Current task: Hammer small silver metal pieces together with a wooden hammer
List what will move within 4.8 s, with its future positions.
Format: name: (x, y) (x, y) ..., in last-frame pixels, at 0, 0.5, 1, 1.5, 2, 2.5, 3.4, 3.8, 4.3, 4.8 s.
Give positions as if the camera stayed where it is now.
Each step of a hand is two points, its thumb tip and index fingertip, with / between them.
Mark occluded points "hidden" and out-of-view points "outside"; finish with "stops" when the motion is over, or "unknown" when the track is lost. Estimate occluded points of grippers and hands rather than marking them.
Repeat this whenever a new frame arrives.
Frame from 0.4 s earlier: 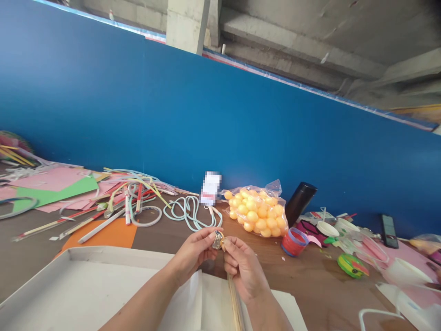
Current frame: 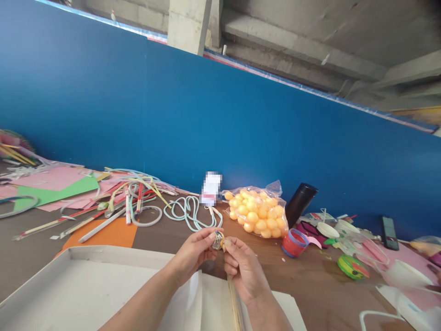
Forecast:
small ball studded with silver tacks: (219, 241) (219, 242) (219, 241) (218, 241) (217, 243) (217, 243) (218, 244) (217, 242) (208, 229) (202, 224)
wooden-handled hammer: (234, 300) (234, 300) (234, 300) (234, 300) (234, 300) (234, 300) (234, 300) (234, 300) (233, 290) (234, 276)
left hand: (216, 235)/(223, 231) (216, 235)/(223, 231) (216, 235)/(223, 231) (217, 235)/(223, 232) (218, 236)/(222, 233) (218, 237)/(223, 234) (217, 238)/(224, 234) (215, 236)/(222, 232) (204, 226)/(211, 220) (198, 222)/(203, 216)
right hand: (227, 241)/(227, 245) (227, 240)/(226, 243) (227, 241)/(225, 245) (225, 241)/(225, 246) (223, 241)/(224, 246) (224, 243)/(225, 247) (224, 243)/(226, 249) (223, 242)/(224, 248) (231, 280)/(241, 290) (231, 271)/(232, 266)

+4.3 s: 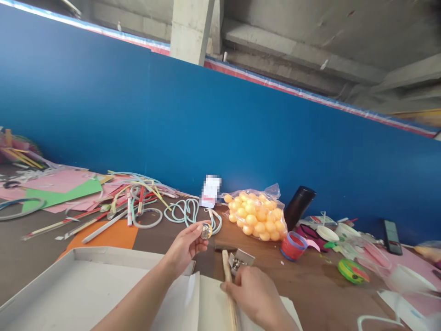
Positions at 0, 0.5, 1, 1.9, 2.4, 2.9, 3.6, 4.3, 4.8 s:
small ball studded with silver tacks: (206, 231) (201, 225) (200, 224) stops
wooden-handled hammer: (230, 291) (231, 277) (231, 254) (225, 258) (223, 257) (222, 258) (224, 255) (222, 259) (226, 254)
left hand: (202, 228)/(209, 222) (197, 223)/(202, 218) (197, 223)/(200, 218) (198, 222)/(200, 217) (198, 222)/(200, 217) (199, 222)/(200, 216) (195, 222)/(198, 219) stops
right hand: (229, 281)/(239, 292) (229, 272)/(230, 267) (227, 257)/(225, 244) (222, 258)/(221, 241) (221, 259)/(219, 242) (220, 258)/(217, 243) (222, 260)/(220, 244) (219, 261)/(217, 243) (221, 259)/(221, 242)

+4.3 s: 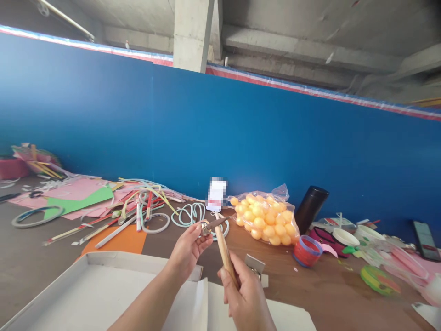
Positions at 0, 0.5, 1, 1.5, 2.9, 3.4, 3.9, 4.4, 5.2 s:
wooden-handled hammer: (228, 265) (233, 260) (228, 263) (229, 262) (219, 299) stops
right hand: (225, 267)/(223, 248) (228, 265)/(228, 247) (225, 267)/(224, 249) (224, 265)/(222, 251) (263, 261)/(260, 262) (254, 272)/(249, 270) (256, 264)/(253, 270) (255, 262)/(253, 266) (232, 238)/(232, 243)

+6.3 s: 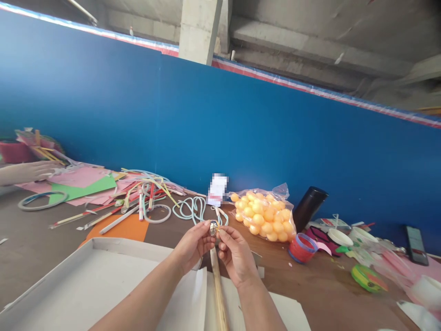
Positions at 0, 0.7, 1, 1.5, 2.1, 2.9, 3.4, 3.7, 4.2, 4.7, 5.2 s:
small ball studded with silver tacks: (214, 229) (215, 229) (215, 229) (215, 229) (215, 230) (216, 229) (215, 231) (212, 226) (205, 221) stops
wooden-handled hammer: (218, 287) (218, 287) (218, 287) (218, 287) (218, 287) (218, 287) (218, 287) (218, 287) (221, 282) (232, 254) (226, 256)
left hand: (211, 223)/(215, 225) (211, 224)/(217, 223) (211, 224)/(217, 223) (212, 225)/(217, 223) (212, 225)/(217, 224) (213, 224)/(221, 223) (213, 226)/(220, 222) (209, 221)/(215, 220) (203, 218)/(204, 217) stops
right hand: (223, 231)/(221, 228) (222, 231)/(221, 231) (223, 230)/(221, 231) (223, 231)/(222, 232) (222, 231)/(221, 233) (221, 232)/(221, 235) (221, 231)/(222, 236) (225, 239)/(226, 245) (221, 275)/(218, 277) (225, 254)/(227, 244) (222, 259)/(223, 247)

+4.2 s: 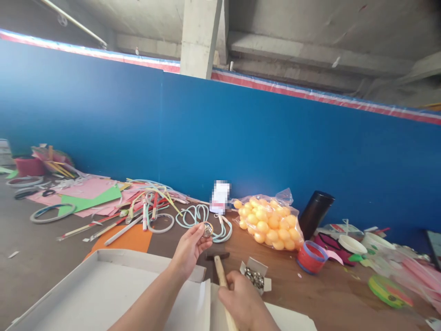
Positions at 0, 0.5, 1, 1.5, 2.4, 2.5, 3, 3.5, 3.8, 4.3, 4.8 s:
wooden-handled hammer: (225, 294) (235, 264) (230, 266) (231, 264) (231, 265) (228, 268) (233, 265) (227, 268) (232, 264) (227, 266) (225, 266)
right hand: (225, 287)/(223, 289) (228, 264)/(230, 254) (225, 269)/(226, 256) (225, 269)/(226, 255) (227, 271)/(227, 253) (227, 272)/(225, 254) (227, 272)/(228, 252) (225, 274)/(224, 254) (227, 271)/(229, 252) (226, 272)/(225, 253) (224, 274)/(223, 253)

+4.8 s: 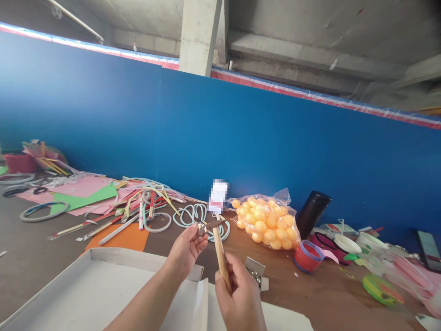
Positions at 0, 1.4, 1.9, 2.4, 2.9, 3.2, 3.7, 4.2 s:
wooden-handled hammer: (223, 267) (225, 265) (223, 267) (223, 268) (227, 267) (224, 287) (218, 302) (218, 302)
right hand: (222, 274)/(221, 254) (223, 273)/(223, 253) (221, 274)/(222, 253) (221, 274)/(221, 255) (224, 270)/(222, 255) (223, 279)/(219, 264) (242, 261)/(238, 271) (257, 267)/(253, 268)

